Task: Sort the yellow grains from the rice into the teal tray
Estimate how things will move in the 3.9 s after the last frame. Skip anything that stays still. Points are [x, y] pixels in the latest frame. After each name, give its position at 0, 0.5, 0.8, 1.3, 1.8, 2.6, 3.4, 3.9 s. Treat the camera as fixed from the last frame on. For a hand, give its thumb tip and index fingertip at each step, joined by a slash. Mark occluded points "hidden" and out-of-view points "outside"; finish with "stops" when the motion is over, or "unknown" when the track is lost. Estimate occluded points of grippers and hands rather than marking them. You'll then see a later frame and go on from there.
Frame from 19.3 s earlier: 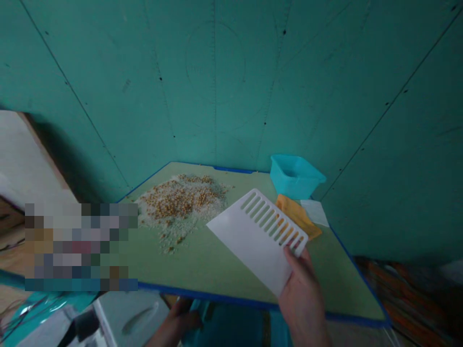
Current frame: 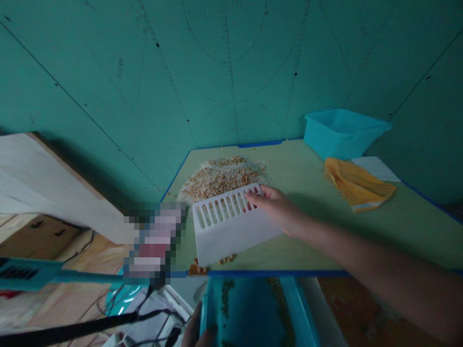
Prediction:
white slotted plastic scraper: [233, 225] [235, 225] [235, 225] [236, 225] [238, 229] [245, 236] [248, 241] [260, 238]
small cluster of yellow grains: [226, 259] [229, 262] [229, 264] [229, 265] [229, 267] [229, 272] hidden hidden
right hand: [247, 195]/[250, 203] [247, 194]/[250, 201] [247, 195]/[250, 202] [248, 196]/[251, 203] [253, 203]/[250, 192] [256, 207]/[251, 206] [248, 207]/[256, 211] [258, 207]/[260, 202]

